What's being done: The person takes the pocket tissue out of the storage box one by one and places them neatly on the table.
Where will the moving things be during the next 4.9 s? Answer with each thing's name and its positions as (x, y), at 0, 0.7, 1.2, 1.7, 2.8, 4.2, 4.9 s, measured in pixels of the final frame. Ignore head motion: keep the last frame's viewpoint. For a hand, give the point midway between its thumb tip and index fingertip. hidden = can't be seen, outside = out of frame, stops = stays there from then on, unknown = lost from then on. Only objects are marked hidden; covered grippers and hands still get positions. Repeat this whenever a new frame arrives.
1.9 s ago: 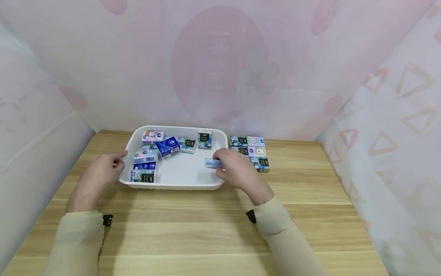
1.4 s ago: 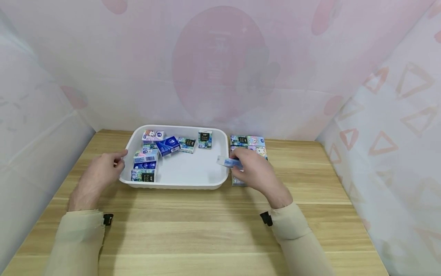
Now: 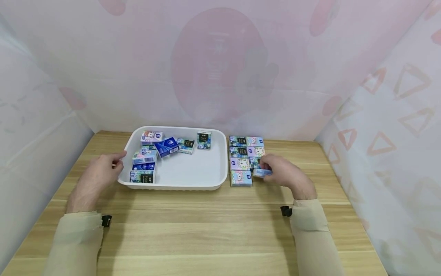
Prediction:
right hand: (260, 174) (257, 180) (252, 174) (240, 159) (199, 144) (195, 144) (202, 141)

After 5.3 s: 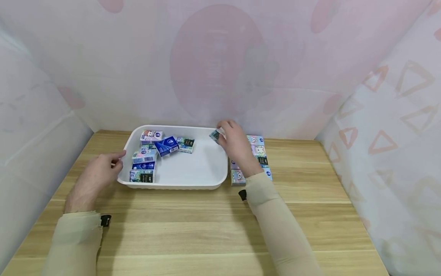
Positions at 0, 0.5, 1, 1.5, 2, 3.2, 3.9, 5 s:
green and black floral tissue pack: (216, 136) (239, 131) (260, 130) (271, 133) (275, 139) (271, 142) hidden (272, 142)
right hand: (213, 132) (237, 127) (259, 126) (270, 129) (275, 134) (271, 136) (246, 128) (195, 138)

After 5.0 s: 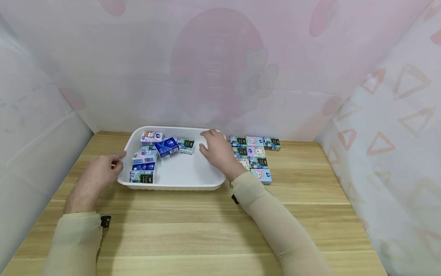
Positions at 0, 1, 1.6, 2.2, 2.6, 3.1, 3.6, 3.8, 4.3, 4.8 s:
green and black floral tissue pack: (185, 146) (185, 146) (184, 145) (185, 148) (184, 154) (186, 157) (187, 152) (187, 149) (188, 143) (211, 140)
right hand: (195, 139) (180, 153) (181, 154) (179, 152) (178, 155) (180, 162) (185, 155) (185, 154) (187, 144) (209, 141)

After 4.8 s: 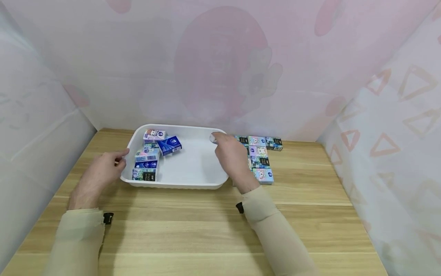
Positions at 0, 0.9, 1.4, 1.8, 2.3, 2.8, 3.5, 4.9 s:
green and black floral tissue pack: (214, 139) (258, 139) (272, 142) (273, 147) (274, 152) stops
right hand: (211, 140) (254, 140) (267, 143) (270, 147) (271, 152) (269, 159) (268, 159) (232, 156)

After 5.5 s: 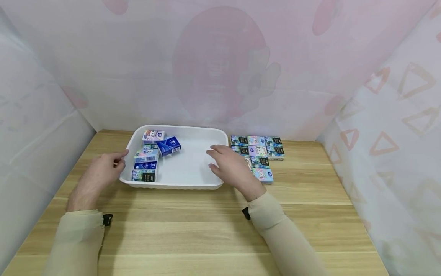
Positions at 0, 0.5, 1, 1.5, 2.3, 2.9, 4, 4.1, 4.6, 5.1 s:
dark blue tissue pack: (168, 146) (168, 146) (168, 146) (166, 145) (167, 145) (165, 148) (201, 146) (205, 146) (227, 147) (248, 150)
right hand: (203, 158) (182, 154) (163, 153) (156, 154) (156, 153) (159, 152) (193, 145) (197, 145) (219, 146) (238, 149)

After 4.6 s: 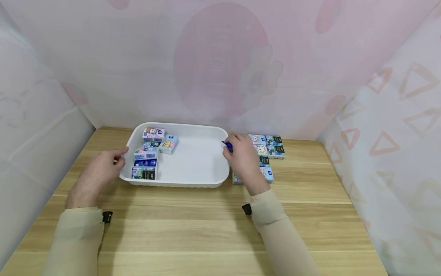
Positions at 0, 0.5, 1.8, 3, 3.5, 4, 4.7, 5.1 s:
dark blue tissue pack: (228, 146) (248, 149) (279, 158) (276, 164) stops
right hand: (220, 144) (239, 147) (269, 158) (269, 166) (266, 159) (249, 153) (202, 159) (174, 163)

